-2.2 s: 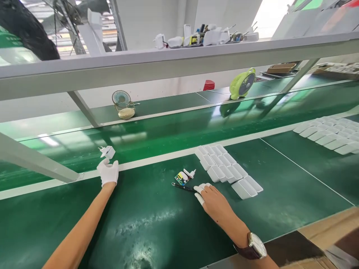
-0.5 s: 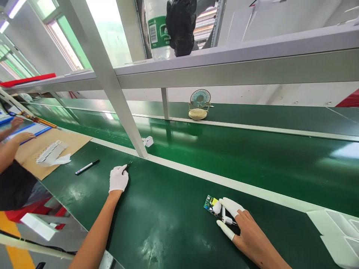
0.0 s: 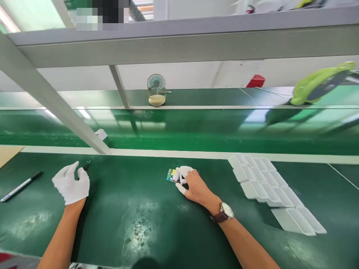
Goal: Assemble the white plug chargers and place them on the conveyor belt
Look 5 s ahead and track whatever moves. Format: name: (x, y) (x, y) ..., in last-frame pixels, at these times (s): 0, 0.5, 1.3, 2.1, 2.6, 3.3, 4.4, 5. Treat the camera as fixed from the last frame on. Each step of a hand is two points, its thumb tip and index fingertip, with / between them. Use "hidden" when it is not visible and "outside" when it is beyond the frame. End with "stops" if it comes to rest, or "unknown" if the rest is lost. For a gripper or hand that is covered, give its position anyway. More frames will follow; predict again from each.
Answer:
circuit board with white plug cap: (175, 176) (173, 176) hidden (177, 171) (177, 170) (172, 181) (168, 183) (169, 183)
white plastic charger shell: (254, 190) (254, 190) (223, 173) (150, 172) (156, 175) (159, 182) stops
left hand: (84, 169)/(82, 162) (230, 195)/(234, 193) (220, 176)/(220, 179) (152, 179)/(149, 155) (159, 182)/(152, 159) (159, 184)/(160, 166) (158, 183)/(163, 171) (160, 185)/(163, 171)
right hand: (177, 182)/(174, 170) (180, 177)/(178, 179) unknown

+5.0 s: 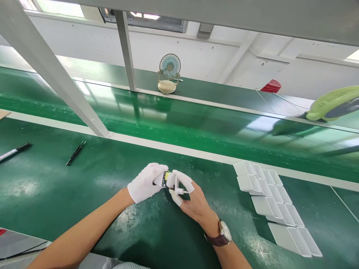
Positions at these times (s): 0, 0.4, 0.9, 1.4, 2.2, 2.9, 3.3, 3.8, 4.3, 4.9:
circuit board with white plug cap: (173, 182) (172, 181) (172, 181) (172, 181) (168, 180) (163, 174) (163, 170) (164, 177) (164, 172) (164, 171)
white plastic charger shell: (160, 179) (160, 179) (160, 179) (159, 179) (159, 180) (163, 176) (166, 177) (167, 181) (171, 179) (170, 177)
left hand: (160, 181)/(167, 168) (159, 180)/(167, 168) (158, 180)/(167, 168) (160, 180)/(167, 169) (161, 181)/(168, 169) (156, 174)/(157, 170) (153, 181)/(153, 155) (158, 175)/(156, 174) (157, 179)/(157, 166) (157, 177)/(157, 163)
right hand: (174, 189)/(173, 170) (174, 188)/(172, 171) (174, 188)/(173, 171) (174, 187)/(173, 171) (168, 197)/(172, 174) (168, 184)/(162, 176) (171, 183)/(163, 175) (166, 186)/(160, 178) (170, 182)/(165, 174) (168, 181)/(165, 174)

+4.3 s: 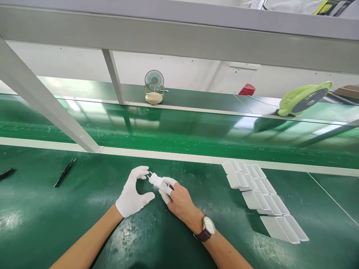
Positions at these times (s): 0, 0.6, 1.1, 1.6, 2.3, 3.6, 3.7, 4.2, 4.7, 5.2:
black tweezers: (65, 173) (65, 173) (65, 173) (65, 173) (65, 173) (190, 171) (190, 176) (180, 182) (178, 203) (176, 199)
circuit board with white plug cap: (156, 180) (156, 179) (158, 176) (158, 174) (158, 172) (153, 165) (149, 167) (142, 175) (149, 179) hidden
white plastic charger shell: (163, 187) (162, 185) (160, 190) (158, 187) (162, 181) (160, 179) (153, 179) (141, 187) (147, 191) (149, 193)
left hand: (149, 188)/(147, 175) (150, 186)/(148, 171) (161, 195)/(159, 176) (157, 191)/(157, 175) (119, 166)/(118, 158) (165, 170)/(162, 165) (154, 165)/(157, 168) (140, 171)/(149, 177) (146, 173)/(155, 178) (148, 173)/(154, 180)
right hand: (163, 189)/(157, 182) (161, 189)/(157, 182) (165, 181)/(158, 181) (162, 182)/(157, 186) (163, 186)/(167, 173) (197, 182)/(194, 175) (190, 186)/(187, 179) (162, 191)/(160, 187) (161, 203)/(156, 199) (159, 201)/(154, 199)

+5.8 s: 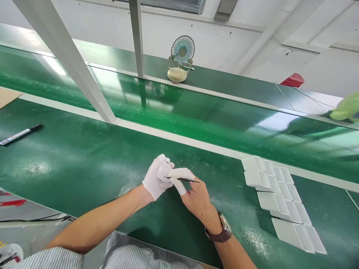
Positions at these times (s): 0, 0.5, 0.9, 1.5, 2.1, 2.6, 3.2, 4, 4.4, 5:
black tweezers: (183, 179) (180, 180) (185, 174) (186, 175) (184, 177) (183, 178) (198, 163) (176, 166) (175, 167) (195, 163)
white plastic charger shell: (164, 173) (164, 173) (164, 171) (165, 170) (165, 172) (165, 173) (163, 168) (159, 163) (159, 162) (162, 166)
left hand: (170, 159)/(165, 164) (169, 158)/(165, 163) (169, 158)/(166, 162) (170, 158)/(170, 162) (171, 158)/(163, 164) (170, 156)/(167, 161) (166, 155)/(169, 159) (159, 150)/(165, 153) (159, 150)/(166, 153) (162, 152)/(169, 157)
right hand: (173, 177)/(168, 175) (171, 176)/(165, 176) (176, 173)/(172, 172) (177, 174)/(172, 171) (176, 175)/(169, 174) (174, 175)/(169, 177) (198, 161)/(191, 157) (181, 171)/(173, 167) (181, 173)/(171, 171) (192, 164)/(187, 159)

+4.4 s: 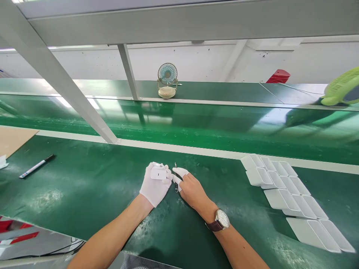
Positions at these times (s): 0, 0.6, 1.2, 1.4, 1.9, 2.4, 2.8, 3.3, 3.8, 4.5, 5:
black tweezers: (177, 177) (192, 170) (183, 183) (183, 183) (182, 186) (182, 188) (182, 189) (180, 188) (180, 186) (190, 174) (187, 175)
white plastic charger shell: (159, 174) (161, 177) (164, 180) (164, 180) (164, 181) (164, 181) (164, 181) (164, 182) (164, 182) (161, 177) (160, 175)
left hand: (157, 162)/(164, 164) (160, 163)/(167, 167) (167, 167)/(168, 168) (167, 166)/(168, 168) (168, 168)/(168, 170) (166, 167)/(168, 170) (166, 166)/(168, 171) (163, 168)/(164, 173) (164, 168)/(165, 173) (157, 163)/(167, 166) (153, 161)/(164, 166)
right hand: (182, 183)/(173, 182) (187, 171)/(182, 167) (176, 182)/(170, 177) (175, 182)/(169, 178) (175, 185)/(168, 181) (174, 188)/(168, 181) (174, 188)/(167, 183) (172, 187)/(166, 184) (171, 186)/(166, 184) (188, 171)/(180, 167) (186, 173)/(179, 168)

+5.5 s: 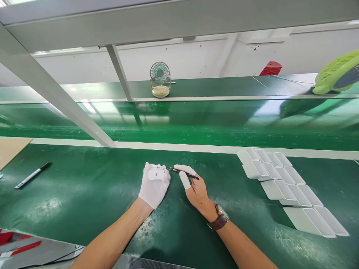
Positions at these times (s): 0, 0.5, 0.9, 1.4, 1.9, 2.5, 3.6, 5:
black tweezers: (183, 173) (180, 181) (178, 182) (177, 183) (175, 176) (172, 169) (172, 169) hidden
circuit board with white plug cap: (159, 167) (159, 166) (158, 166) (158, 166) (160, 167) (162, 167) (161, 169) (174, 178)
white plastic charger shell: (156, 174) (157, 175) (157, 175) (157, 173) (158, 174) (166, 179) (168, 177) (169, 182)
left hand: (149, 162)/(160, 164) (150, 161)/(164, 164) (149, 161)/(163, 165) (147, 163)/(160, 164) (152, 162)/(166, 168) (157, 163)/(166, 181) (160, 163)/(170, 179) (175, 175)/(173, 168)
right hand: (181, 172)/(175, 165) (175, 179)/(170, 169) (174, 180)/(167, 171) (173, 180)/(167, 169) (172, 181)/(169, 167) (168, 188)/(165, 177) (175, 182)/(169, 172) (173, 183)/(176, 164)

